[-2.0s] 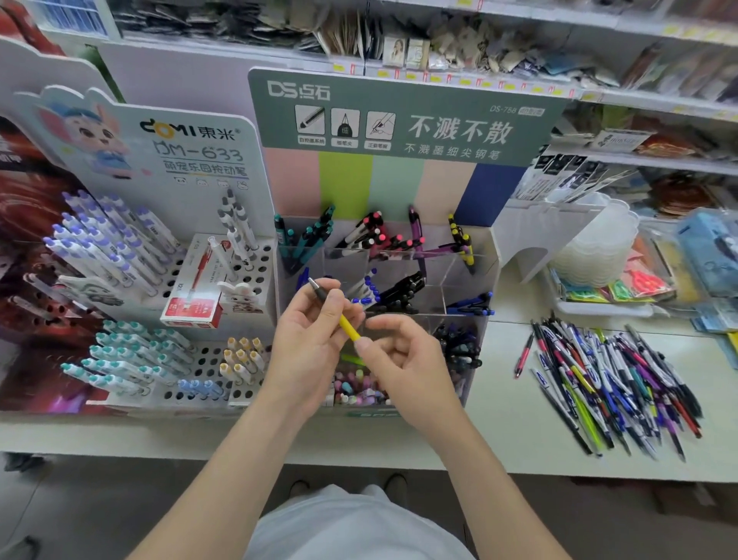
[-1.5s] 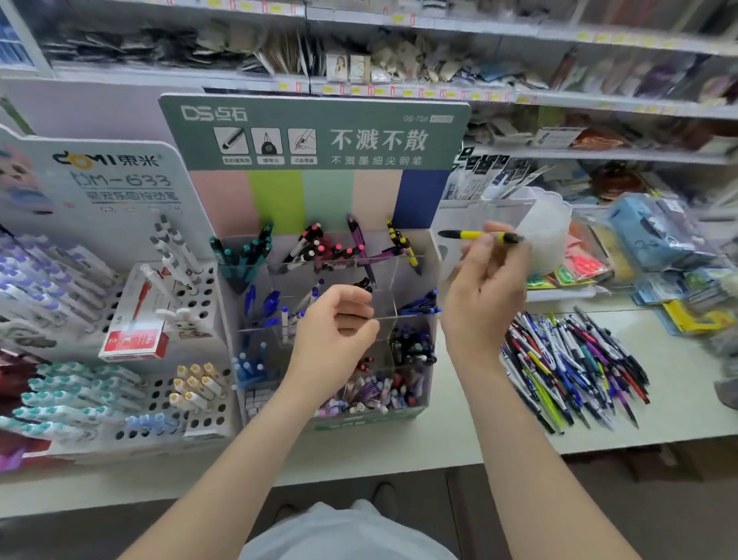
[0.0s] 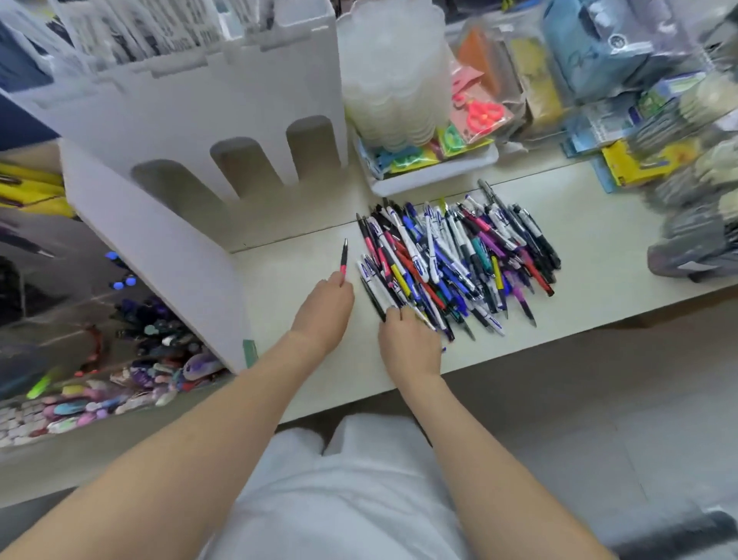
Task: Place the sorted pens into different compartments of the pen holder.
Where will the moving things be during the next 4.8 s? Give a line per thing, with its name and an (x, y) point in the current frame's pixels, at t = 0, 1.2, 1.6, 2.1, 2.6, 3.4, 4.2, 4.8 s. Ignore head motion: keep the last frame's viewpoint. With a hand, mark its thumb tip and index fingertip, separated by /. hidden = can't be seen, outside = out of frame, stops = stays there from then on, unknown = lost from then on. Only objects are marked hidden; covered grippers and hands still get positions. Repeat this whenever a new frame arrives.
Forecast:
bunch of assorted pens: (381, 286) (360, 292) (354, 292) (339, 293) (339, 297) (318, 291) (357, 277) (292, 263)
pink and black pen: (344, 263) (343, 297) hidden hidden hidden hidden hidden (255, 251)
lime green pen: hidden (367, 292) (365, 322) (352, 314) (340, 307) hidden (363, 279) (307, 268)
left hand: (329, 305)/(339, 300) (332, 288)/(358, 259) (346, 319)/(348, 304) (332, 318)/(307, 245) (325, 308)/(323, 256) (295, 308)/(301, 262) (389, 257)/(399, 282) (308, 222)/(299, 209)
right hand: (390, 354)/(393, 340) (362, 317)/(377, 300) (390, 304)/(382, 294) (348, 332)/(364, 278) (341, 335)/(364, 276) (347, 318)/(346, 308) (359, 304)/(370, 257) (362, 275)/(333, 286)

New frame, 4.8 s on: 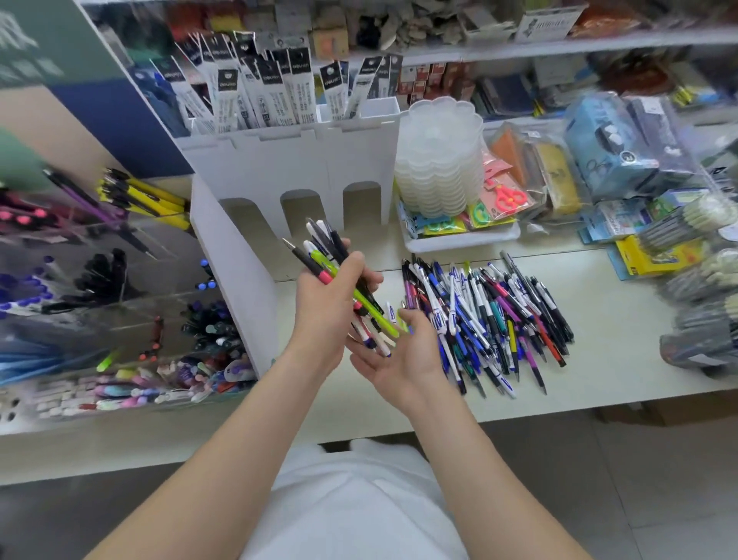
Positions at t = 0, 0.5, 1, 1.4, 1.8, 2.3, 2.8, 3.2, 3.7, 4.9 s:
bunch of assorted pens: (344, 289) (251, 300) (64, 371) (24, 388) outside outside outside (28, 312) (38, 323) outside
yellow and black pen: hidden hidden hidden hidden hidden (15, 329) (13, 298) (104, 221) (82, 208) hidden
pink and black pen: hidden hidden hidden hidden hidden hidden hidden (39, 323) (49, 331) outside
pink and black pen: (321, 274) (231, 306) (25, 378) outside outside outside outside outside (4, 321) hidden
lime green pen: (355, 294) (239, 298) (38, 375) (3, 390) outside outside outside (13, 309) (21, 322) outside
bunch of white and blue pens: hidden hidden (58, 345) (26, 359) outside outside outside (24, 287) (34, 300) outside
left hand: (359, 260)/(352, 250) (281, 299)/(269, 278) (86, 394)/(58, 298) (31, 407)/(54, 359) (10, 368)/(42, 353) outside/(10, 306) (3, 306)/(17, 273) (56, 302)/(55, 274) (51, 319)/(70, 277) outside/(1, 307)
right hand: (393, 313)/(366, 320) (301, 304)/(273, 294) (97, 326)/(101, 319) (54, 340)/(56, 335) (35, 249)/(33, 230) (69, 275)/(68, 234) outside/(12, 338) (129, 227)/(145, 218) (100, 205)/(114, 201) outside

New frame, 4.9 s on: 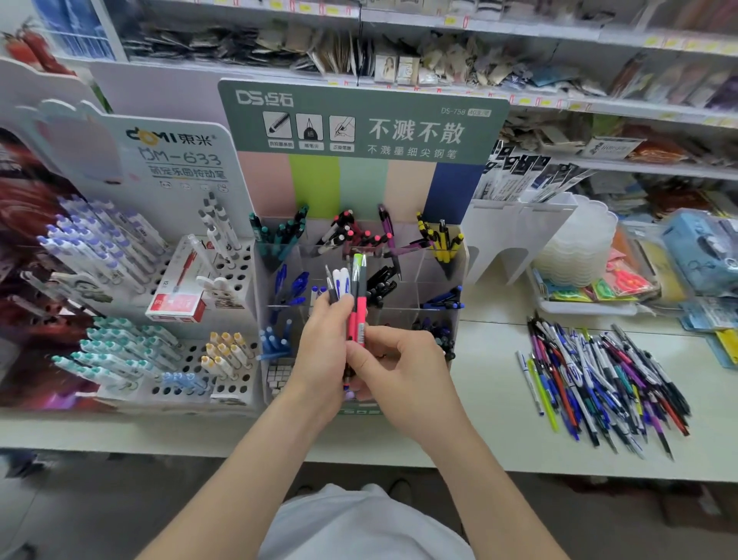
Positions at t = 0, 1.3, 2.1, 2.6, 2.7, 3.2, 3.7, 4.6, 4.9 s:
bunch of assorted pens: (344, 312) (323, 304) (328, 331) (276, 344) (282, 344) (303, 321) (312, 313) (301, 313) (265, 307)
pink and black pen: (360, 314) hidden (377, 224) hidden hidden hidden hidden hidden hidden
pink and black pen: hidden hidden (317, 343) (270, 375) (275, 364) (296, 329) (300, 322) (295, 320) (275, 320)
lime green pen: (359, 268) (341, 282) (384, 314) (336, 352) (338, 352) hidden hidden (339, 356) (339, 356)
bunch of white and blue pens: (340, 286) (316, 296) (334, 320) (274, 328) (280, 330) (306, 308) (317, 304) (333, 302) (360, 275)
left hand: (347, 295)/(356, 295) (351, 290)/(339, 285) (345, 334)/(351, 305) (279, 339)/(291, 314) (282, 346)/(297, 316) (317, 316)/(316, 293) (334, 311)/(320, 282) (270, 280)/(290, 276) (236, 277)/(256, 275)
right hand: (353, 343)/(341, 337) (377, 217)/(377, 212) (382, 307)/(374, 302) (353, 346)/(341, 335) (340, 347)/(336, 332) (326, 333)/(322, 317) (344, 337)/(329, 315) (363, 315)/(351, 289) (397, 285)/(380, 272)

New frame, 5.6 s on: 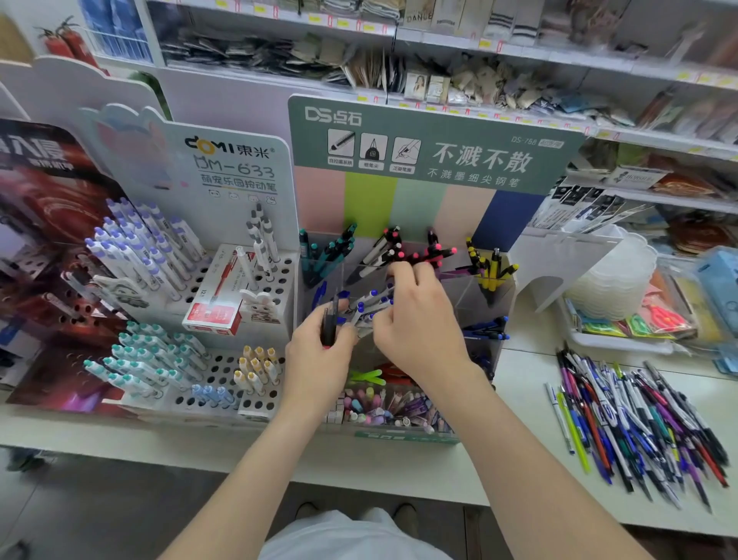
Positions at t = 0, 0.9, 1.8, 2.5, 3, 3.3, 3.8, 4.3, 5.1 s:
bunch of assorted pens: (330, 326) (323, 333) (386, 315) (418, 318) (439, 310) (451, 311) hidden hidden hidden
pink and black pen: hidden (322, 338) (402, 314) (420, 321) (438, 313) (379, 298) (430, 312) (430, 248) hidden
left hand: (351, 322)/(356, 305) (319, 304)/(335, 289) (368, 298)/(372, 289) (359, 301)/(374, 288) (410, 312)/(368, 286) (343, 303)/(362, 293) (403, 322)/(420, 305) (395, 315)/(396, 277) (387, 275)/(394, 240)
right hand: (390, 312)/(391, 275) (357, 309)/(349, 284) (441, 336)/(444, 316) (454, 334)/(457, 325) (465, 310)/(467, 307) (473, 306)/(475, 302) (440, 294)/(426, 292) (443, 210)/(439, 205) (447, 270)/(441, 241)

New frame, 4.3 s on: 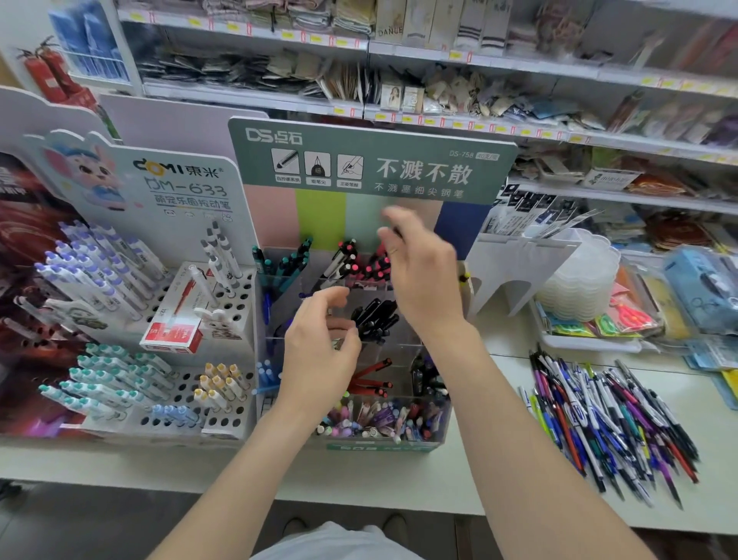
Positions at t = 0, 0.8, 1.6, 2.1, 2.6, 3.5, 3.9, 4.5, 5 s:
bunch of assorted pens: hidden (547, 418) (547, 418) (547, 418) (537, 401) (527, 425) (531, 429) (521, 417) (518, 412)
left hand: (349, 328)/(348, 290) (340, 289)/(343, 254) (529, 422)/(526, 403) (501, 390)/(517, 364) (518, 389)/(529, 360) (492, 405)/(511, 398) (500, 422)/(522, 395) (503, 435)/(481, 402) (483, 394)/(494, 357)
right hand: (386, 224)/(386, 219) (396, 281)/(390, 254) (551, 462)/(567, 461) (543, 450)/(551, 431) (537, 441)/(554, 413) (538, 473)/(543, 430) (586, 489)/(589, 460) (549, 449)/(555, 434) (514, 463)/(537, 428)

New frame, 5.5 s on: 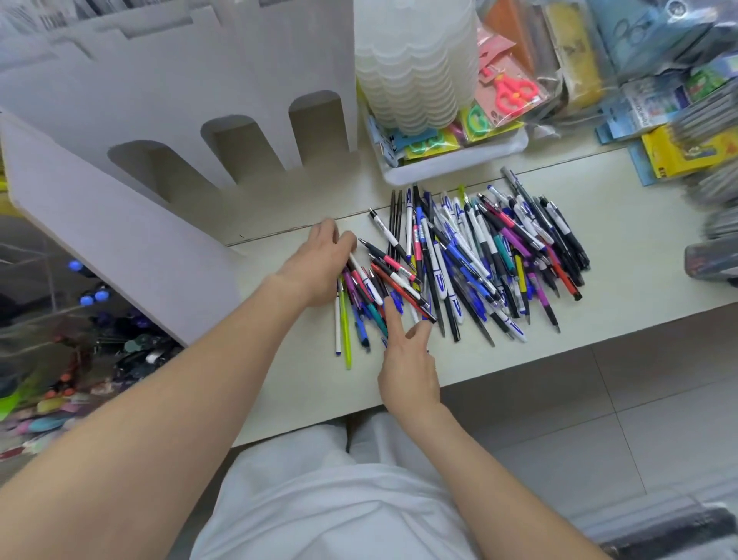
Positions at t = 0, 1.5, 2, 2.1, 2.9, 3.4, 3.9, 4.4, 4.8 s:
bunch of assorted pens: (364, 298) (380, 308) (341, 270) (331, 278) outside outside outside outside outside
white and blue pen: hidden hidden hidden hidden (7, 508) outside outside outside outside
left hand: (337, 283)/(347, 250) (346, 313)/(376, 287) (371, 261)/(367, 257) (356, 261)/(355, 256) outside outside outside outside outside
right hand: (400, 362)/(395, 298) (381, 335)/(397, 332) (337, 312)/(369, 223) (324, 326)/(374, 214) outside outside outside outside outside

